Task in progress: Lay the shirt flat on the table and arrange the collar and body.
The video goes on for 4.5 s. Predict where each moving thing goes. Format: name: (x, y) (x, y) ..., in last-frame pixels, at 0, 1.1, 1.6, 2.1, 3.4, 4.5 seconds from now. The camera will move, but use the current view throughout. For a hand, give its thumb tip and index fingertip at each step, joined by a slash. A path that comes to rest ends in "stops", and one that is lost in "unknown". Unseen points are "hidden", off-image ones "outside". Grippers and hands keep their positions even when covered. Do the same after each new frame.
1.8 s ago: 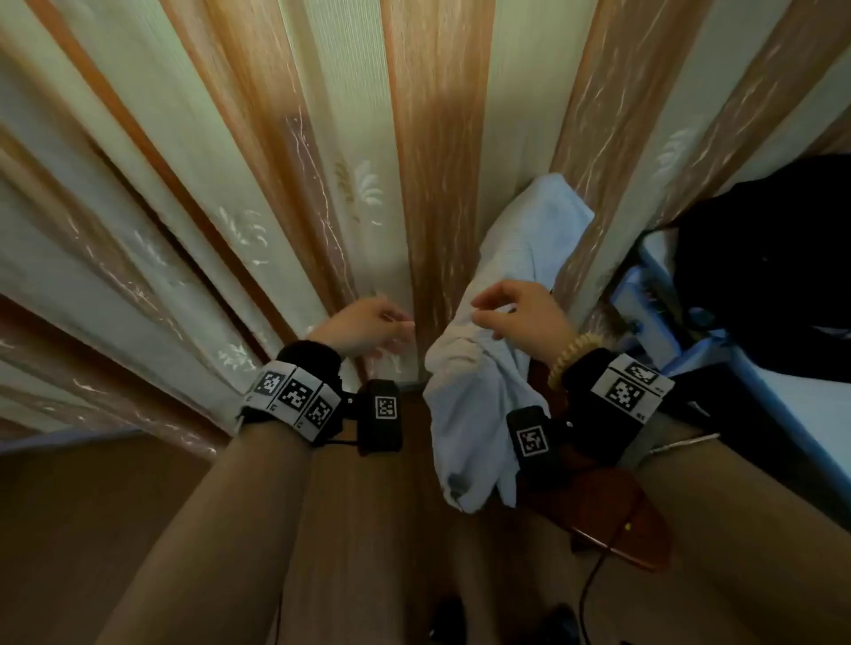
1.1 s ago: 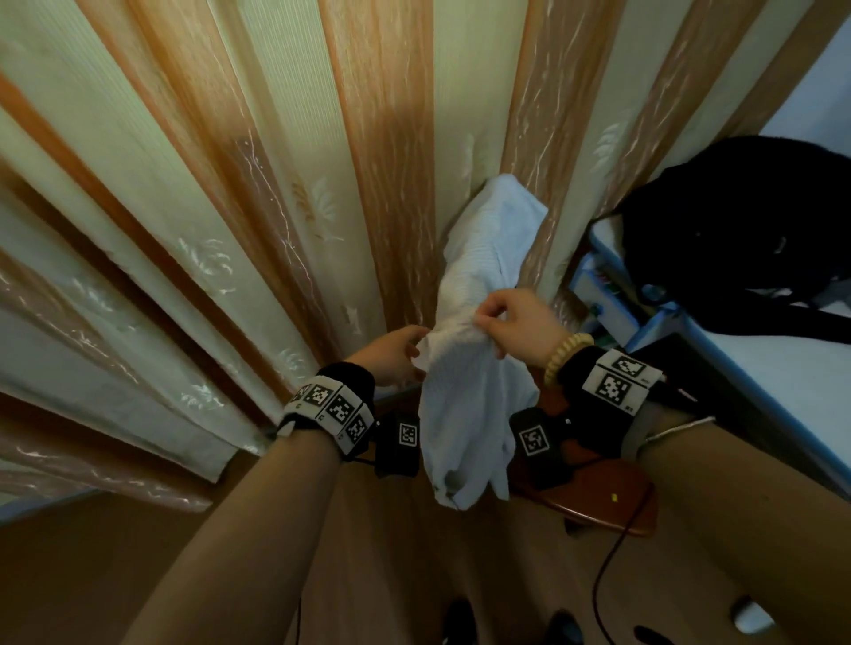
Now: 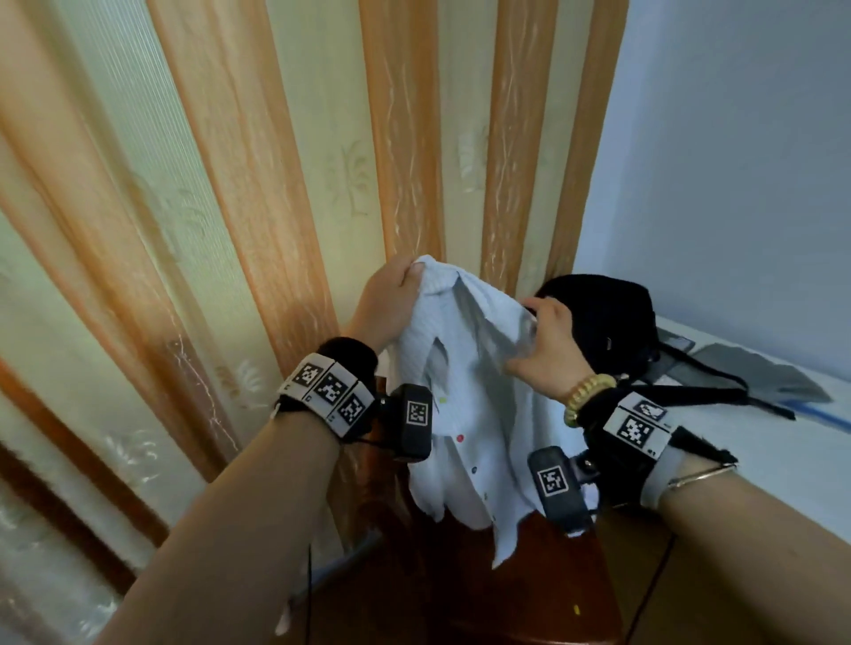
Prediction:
white striped shirt: (472, 406) (667, 531) outside outside (829, 526) (795, 462)
left hand: (417, 262)/(417, 279) (698, 423)/(652, 383) (805, 436)/(794, 446) outside (765, 336)/(783, 349) (802, 280)/(797, 276)
right hand: (497, 362)/(519, 301) (796, 322)/(804, 340) outside outside outside outside

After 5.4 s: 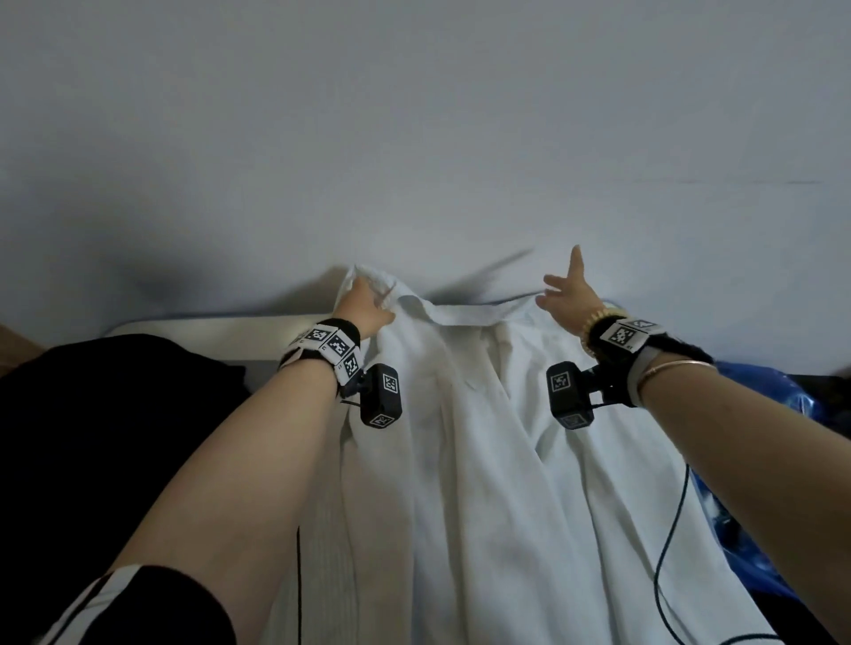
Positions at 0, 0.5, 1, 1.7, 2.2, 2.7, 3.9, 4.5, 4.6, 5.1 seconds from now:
white striped shirt: (485, 472) (481, 489) (481, 489) (486, 475) (497, 513) (512, 501) (504, 520) (499, 530) (509, 523) (509, 523)
left hand: (391, 313)/(368, 290) (389, 381)/(391, 373) (358, 575)/(328, 564) outside outside outside outside outside (343, 633)/(343, 637) (433, 454)/(422, 434)
right hand: (538, 296)/(577, 246) (539, 371)/(525, 359) (518, 524)/(495, 518) outside outside outside outside outside/(591, 642) (584, 619)/(573, 599) (566, 459)/(549, 450)

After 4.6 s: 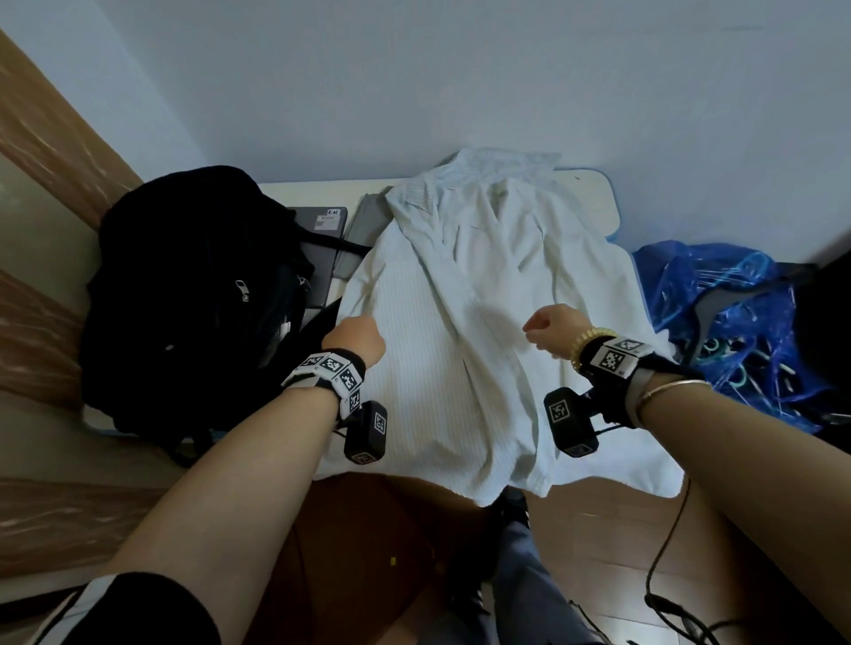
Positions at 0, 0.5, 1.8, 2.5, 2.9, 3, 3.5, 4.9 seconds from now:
white striped shirt: (485, 319) (485, 319) (493, 295) (493, 315) stops
left hand: (367, 336)/(367, 346) (435, 241)/(428, 234) (461, 142)/(465, 138) (440, 212)/(434, 204) (426, 202)/(424, 206) (431, 192)/(430, 188) (444, 193)/(441, 180) (443, 297)/(442, 287)
right hand: (531, 332)/(527, 330) (533, 249)/(522, 248) (479, 168)/(482, 172) (520, 177)/(525, 174) (508, 183)/(494, 175) (502, 187)/(491, 175) (482, 226)/(475, 213) (484, 314)/(491, 314)

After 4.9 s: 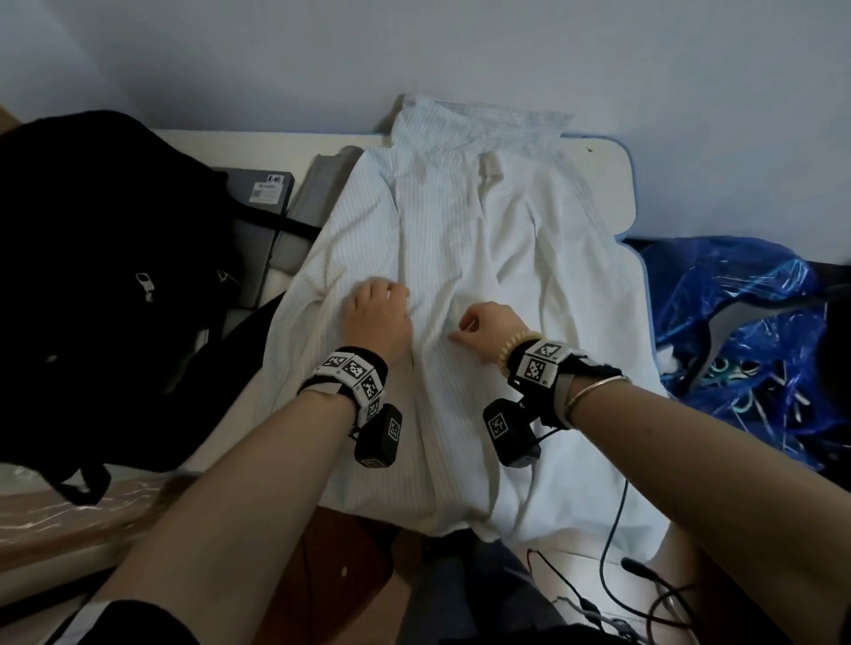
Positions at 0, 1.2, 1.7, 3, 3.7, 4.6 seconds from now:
white striped shirt: (465, 319) (467, 355) (461, 377) (434, 360) (380, 395) (387, 317)
left hand: (402, 307)/(403, 292) (388, 477)/(374, 428) (306, 478)/(300, 461) (235, 425)/(207, 454) (113, 349)/(83, 339) (14, 345)/(8, 334)
right hand: (452, 333)/(461, 333) (501, 520)/(507, 521) (524, 526)/(520, 532) (364, 460)/(382, 421) (290, 370)/(304, 333) (164, 181)/(156, 184)

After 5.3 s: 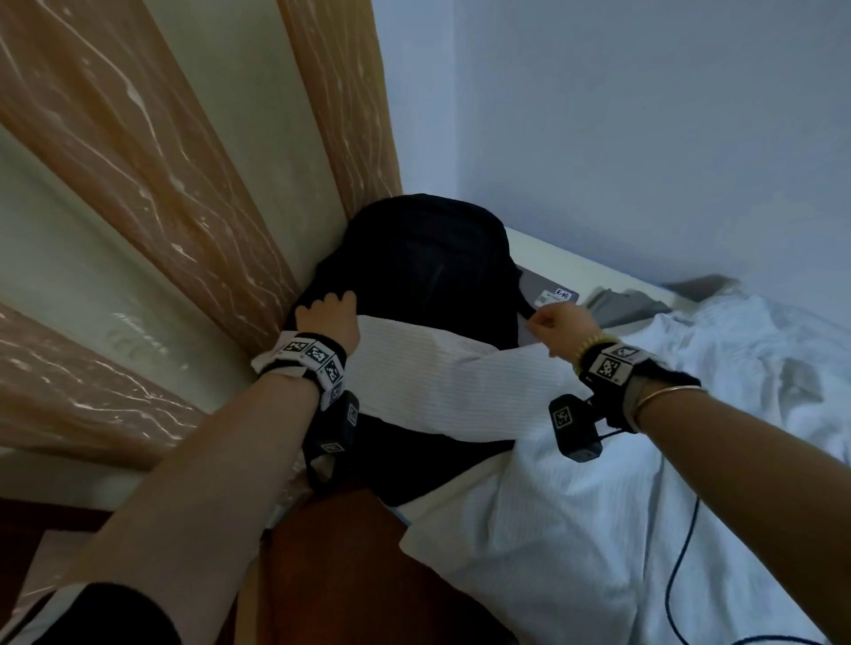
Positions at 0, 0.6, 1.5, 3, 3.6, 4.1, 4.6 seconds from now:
white striped shirt: (685, 472) (688, 456) (693, 530) (687, 582) (699, 580) (693, 603) (724, 591)
left hand: (347, 319)/(346, 302) (411, 317)/(402, 327) (455, 412)/(445, 415) (436, 566)/(422, 569) (455, 542)/(422, 553) (427, 531)/(396, 533) (622, 574)/(610, 559)
right hand: (532, 323)/(529, 334) (567, 345)/(572, 356) (635, 448)/(641, 415) outside outside outside outside

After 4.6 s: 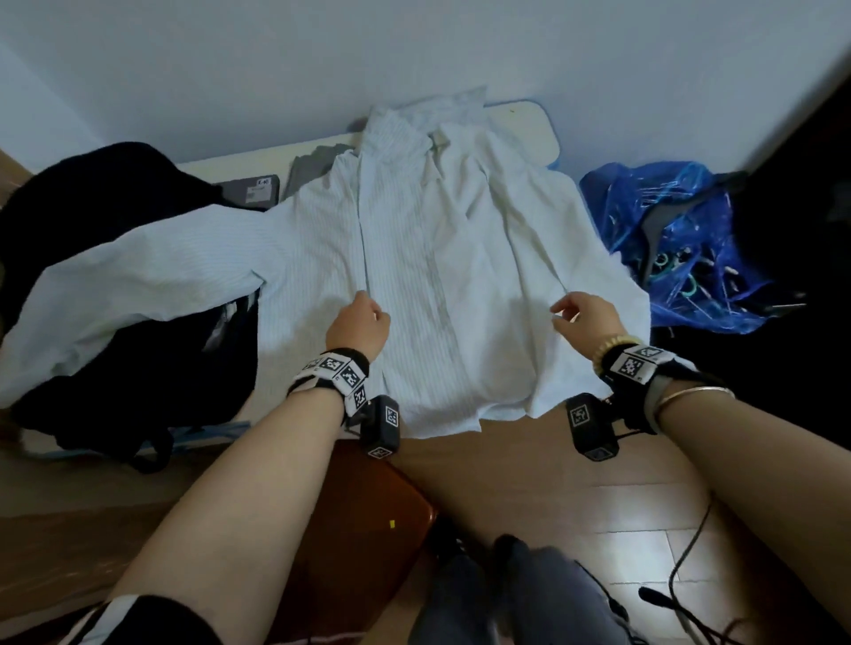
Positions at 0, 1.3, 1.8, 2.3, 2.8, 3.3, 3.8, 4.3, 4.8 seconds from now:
white striped shirt: (432, 273) (431, 261) (405, 278) (405, 278) (420, 272) (428, 257) (417, 256) (420, 263) (413, 262)
left hand: (380, 313)/(374, 314) (479, 300)/(473, 283) (421, 330)/(399, 330) (373, 334)/(344, 317) (421, 329)/(384, 307) (463, 268)/(441, 252) (475, 171)/(459, 170) (468, 171)/(461, 166) (395, 160)/(395, 177)
right hand: (554, 319)/(554, 314) (588, 322)/(579, 322) (539, 337)/(561, 337) (546, 325)/(553, 325) (664, 192)/(657, 189) (669, 159)/(674, 125) (571, 173)/(564, 155) (508, 177)/(512, 177) (509, 154)/(512, 161)

